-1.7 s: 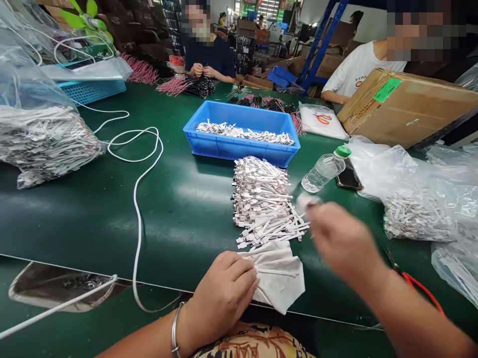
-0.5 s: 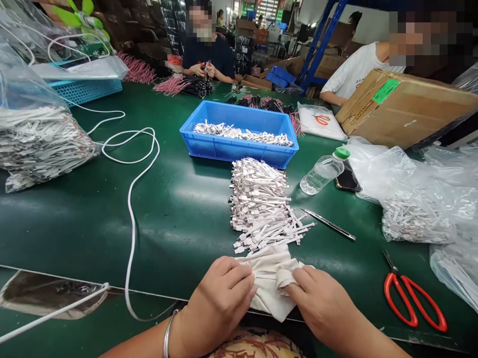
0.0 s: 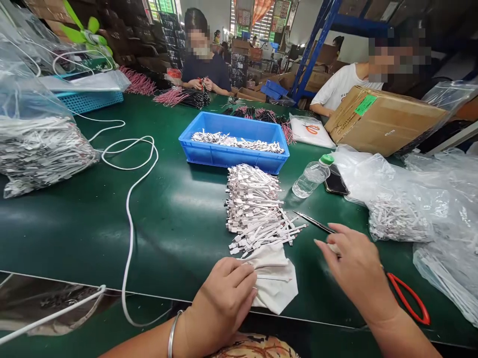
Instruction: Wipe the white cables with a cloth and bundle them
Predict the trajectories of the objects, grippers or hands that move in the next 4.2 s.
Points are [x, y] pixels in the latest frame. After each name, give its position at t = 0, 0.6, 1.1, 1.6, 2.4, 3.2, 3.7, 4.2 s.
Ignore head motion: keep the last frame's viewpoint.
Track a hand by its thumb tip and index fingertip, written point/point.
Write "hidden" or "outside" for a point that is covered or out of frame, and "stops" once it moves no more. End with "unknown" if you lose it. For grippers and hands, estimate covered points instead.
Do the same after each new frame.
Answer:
small white wiping rag: [334, 249] [353, 266] stops
short flat white cable: [270, 278] [276, 265] [277, 269] [276, 269] [270, 281] stops
left hand: [253, 289]/[263, 281] [261, 286]/[268, 258] [266, 284]/[267, 256] [259, 263]/[259, 284] [257, 284]/[265, 280] [264, 280]/[265, 273] [257, 261]/[254, 293] [250, 264]/[250, 268]
right hand: [319, 243]/[324, 245] [288, 234]/[290, 239] [309, 292]/[300, 284] [299, 282]/[292, 272] [307, 215]/[292, 211] [297, 288]/[283, 276] [298, 278]/[292, 283] [296, 267]/[302, 279]

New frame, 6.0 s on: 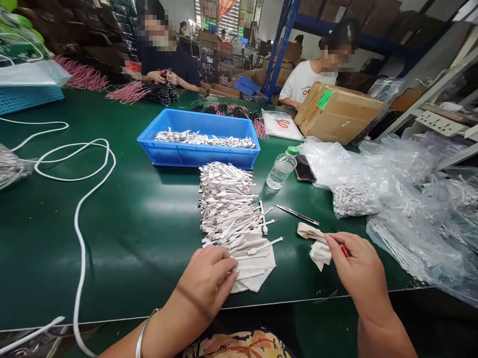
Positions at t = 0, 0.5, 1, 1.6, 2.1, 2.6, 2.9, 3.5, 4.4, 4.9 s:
small white wiping rag: [317, 246] [317, 247] [293, 295] [287, 268] [266, 275] [281, 317] [310, 314] [299, 152] [308, 199] [304, 171]
clear plastic bottle with green cap: [282, 168] [282, 168] [282, 168] [282, 168] [282, 168] [282, 168] [282, 168] [280, 170] [300, 173] [287, 173]
left hand: [232, 272]/[237, 273] [238, 270]/[245, 263] [298, 279]/[278, 274] [278, 246]/[264, 250] [274, 264]/[268, 253] [297, 350]/[286, 291] [287, 296]/[277, 272] [198, 274]/[203, 269] [209, 282]/[217, 277] [239, 301]/[245, 279]
right hand: [327, 239]/[327, 237] [312, 231]/[309, 233] [316, 272]/[310, 269] [315, 255]/[296, 244] [277, 293]/[259, 271] [289, 339]/[292, 337] [346, 325]/[325, 317] [291, 153]/[297, 159] [324, 173]/[319, 176] [295, 158]/[306, 156]

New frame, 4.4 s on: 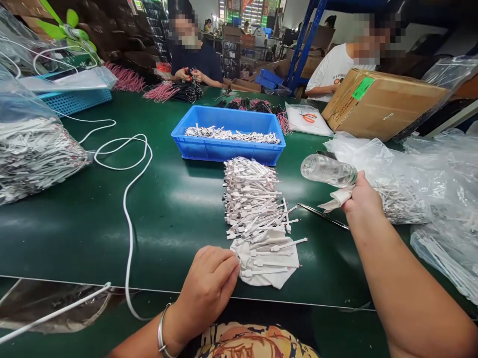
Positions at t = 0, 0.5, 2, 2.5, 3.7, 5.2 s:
small white wiping rag: [338, 199] [337, 168] [276, 268] stops
clear plastic bottle with green cap: [329, 170] [316, 169] stops
left hand: [235, 269]/[243, 266] [263, 292]/[269, 272] [264, 286]/[266, 266] stops
right hand: [360, 171]/[352, 174] [327, 153]/[340, 151] [285, 270]/[277, 280] [281, 278]/[270, 275] [282, 277]/[271, 276] [287, 271]/[280, 277]

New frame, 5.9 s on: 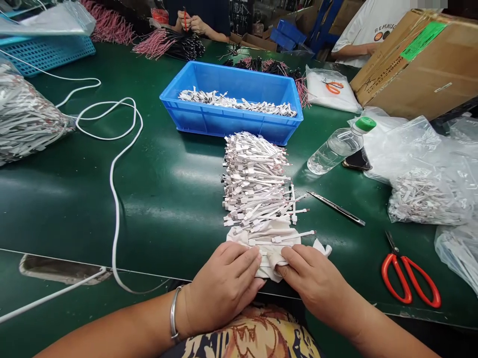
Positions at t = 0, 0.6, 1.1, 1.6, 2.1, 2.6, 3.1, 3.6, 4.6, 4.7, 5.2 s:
small white wiping rag: [276, 259] [278, 258] [279, 259] [272, 256] [317, 252] [339, 254] [342, 254] [338, 256] [274, 259] stops
short flat white cable: [264, 266] [266, 263] [267, 263] [264, 262] [271, 265] [273, 265] [277, 264] [279, 265] hidden hidden hidden
short flat white cable: hidden hidden hidden hidden [277, 255] [277, 255] [277, 255] [274, 267] [262, 260] stops
left hand: [260, 280]/[267, 259] [260, 278]/[268, 259] [259, 277]/[267, 259] [257, 277]/[267, 258] [253, 262]/[262, 257] [257, 259]/[255, 267] [257, 261]/[260, 267] [255, 257]/[253, 265] [255, 278]/[262, 261] stops
right hand: [286, 269]/[276, 270] [287, 267]/[277, 270] [289, 266]/[278, 269] [284, 266]/[274, 270] [319, 260]/[308, 249] [321, 255]/[330, 248] [324, 254]/[331, 248] [328, 258]/[326, 248] [283, 269]/[274, 272] stops

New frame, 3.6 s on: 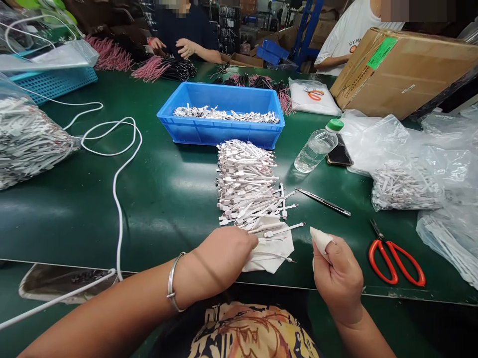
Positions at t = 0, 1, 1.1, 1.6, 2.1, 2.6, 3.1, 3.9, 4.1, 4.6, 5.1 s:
small white wiping rag: [322, 243] [266, 253] [263, 252] [266, 251] [271, 252] [266, 253] [258, 247] [257, 247] [263, 247] [258, 246] [262, 246]
short flat white cable: [270, 256] hidden hidden hidden [255, 259] stops
short flat white cable: [265, 259] [256, 255] [255, 254] [256, 253] [262, 252] stops
left hand: [247, 251]/[246, 258] [249, 271]/[254, 255] [249, 270]/[254, 253] [250, 270]/[254, 254] [240, 246]/[246, 247] [243, 243]/[247, 244] [243, 244]/[243, 250] [242, 242]/[243, 250] [243, 242]/[242, 250] [244, 241]/[241, 251] [244, 241]/[239, 252]
right hand: [314, 246]/[310, 237] [275, 261]/[267, 265] [272, 260]/[264, 264] [273, 257]/[268, 264] [279, 254]/[267, 257] [275, 256]/[263, 261] [265, 255]/[257, 257] [269, 251]/[262, 258] [271, 251]/[264, 258] [271, 249]/[263, 257] [268, 251]/[261, 257]

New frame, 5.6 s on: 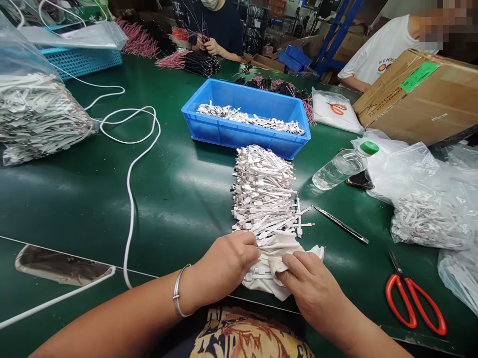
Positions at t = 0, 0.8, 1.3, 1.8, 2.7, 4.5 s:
small white wiping rag: [279, 266] [274, 263] [319, 267] [320, 272] [332, 274] hidden
left hand: [258, 256]/[253, 266] [259, 255]/[254, 265] [259, 256]/[258, 262] [258, 259]/[253, 266] [265, 259]/[266, 265] [256, 276]/[254, 266]
right hand: [285, 273]/[275, 276] [281, 272]/[274, 277] [325, 276]/[308, 267] [327, 283]/[310, 269] [333, 282]/[321, 268] unknown

